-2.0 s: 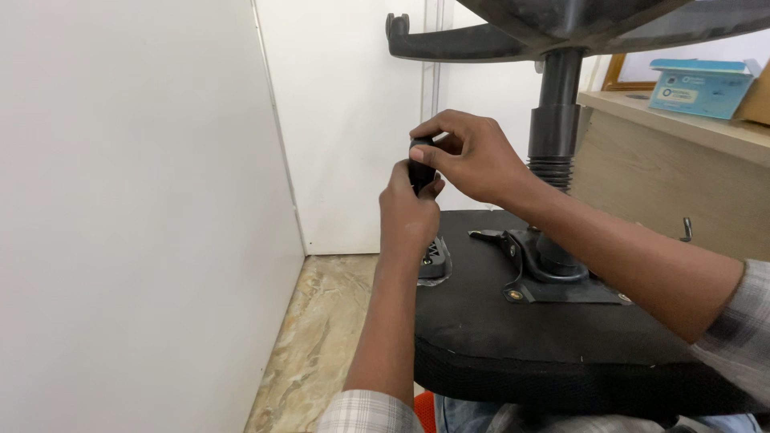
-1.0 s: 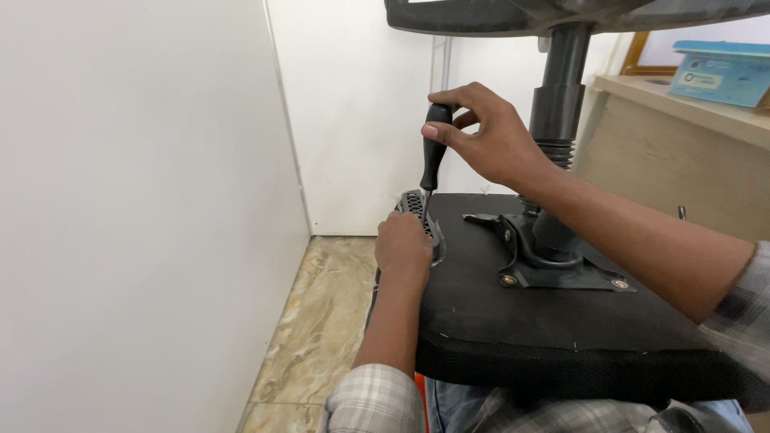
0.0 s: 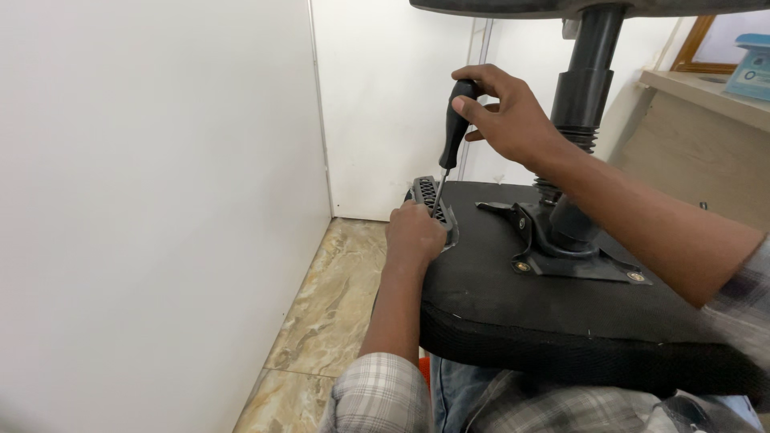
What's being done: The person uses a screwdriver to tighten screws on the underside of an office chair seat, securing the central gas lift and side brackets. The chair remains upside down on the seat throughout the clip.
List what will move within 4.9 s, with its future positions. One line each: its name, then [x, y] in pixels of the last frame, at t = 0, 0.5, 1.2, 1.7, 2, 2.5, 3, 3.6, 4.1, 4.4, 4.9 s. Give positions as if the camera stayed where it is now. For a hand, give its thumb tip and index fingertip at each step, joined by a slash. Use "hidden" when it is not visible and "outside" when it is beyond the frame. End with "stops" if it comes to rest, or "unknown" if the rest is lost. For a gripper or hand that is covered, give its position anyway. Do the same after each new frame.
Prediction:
black-handled screwdriver: [451, 148] [455, 149] [453, 146] [445, 146] [445, 147] [454, 143] [457, 142] [458, 148] [461, 146] [466, 143] [456, 145]
left hand: [431, 222]/[429, 219] [433, 218]/[445, 212] [427, 218]/[436, 216] [427, 220]/[435, 214] [428, 182]/[420, 154] [464, 144]/[444, 133] [475, 138]/[455, 126] [477, 139]/[455, 125] [469, 134]/[458, 121] [473, 141]/[461, 134] [480, 140]/[462, 132]
right hand: [454, 100]/[455, 73] [449, 108]/[459, 73] [454, 101]/[464, 67] [441, 96]/[442, 76] [450, 92]/[444, 72] [466, 91]/[460, 80] [457, 105]/[461, 83] [463, 103]/[468, 92] [477, 98]/[486, 83] [475, 97]/[484, 87] [458, 99]/[460, 86]

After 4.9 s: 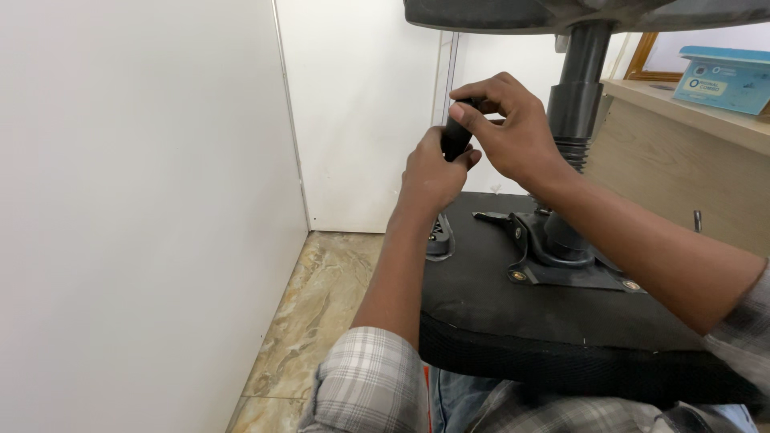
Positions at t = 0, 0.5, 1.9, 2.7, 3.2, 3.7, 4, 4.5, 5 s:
black-handled screwdriver: [450, 156] [444, 156] [477, 157] [464, 160] [452, 155] [445, 159] stops
left hand: [473, 151]/[454, 143] [462, 153]/[446, 141] [419, 232]/[428, 226] [418, 227]/[429, 224] [437, 230]/[430, 231] [436, 232]/[431, 232] [435, 233]/[428, 235] [457, 164]/[447, 159] [452, 160]/[448, 146]
right hand: [452, 111]/[453, 98] [458, 111]/[455, 94] [496, 112]/[510, 84] [474, 116]/[487, 84] [452, 115]/[463, 81] [441, 113]/[449, 89] [447, 107]/[452, 88] stops

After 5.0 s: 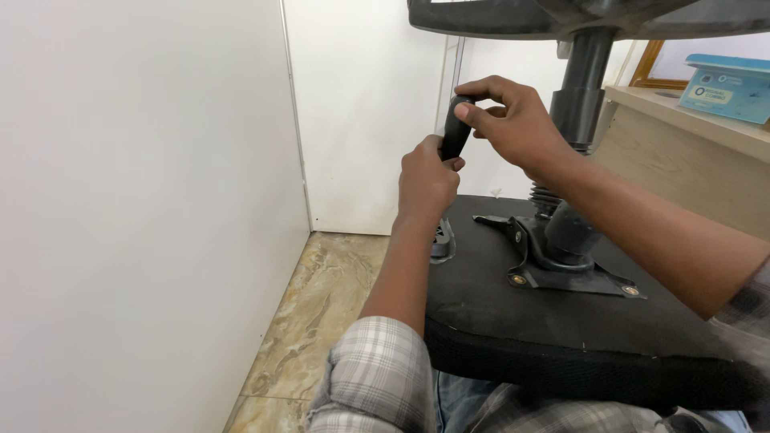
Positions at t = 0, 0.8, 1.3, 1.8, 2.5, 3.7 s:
black-handled screwdriver: [449, 156] [461, 161] [464, 164] [465, 165] [459, 170] [460, 162]
left hand: [455, 161]/[451, 147] [464, 166]/[456, 153] [463, 180]/[461, 161] [480, 176]/[463, 163] [457, 188]/[445, 184] [436, 236]/[430, 233]
right hand: [456, 108]/[457, 92] [481, 113]/[474, 105] [479, 121]/[475, 111] [481, 122]/[475, 103] [478, 131]/[493, 97] [464, 120]/[489, 94]

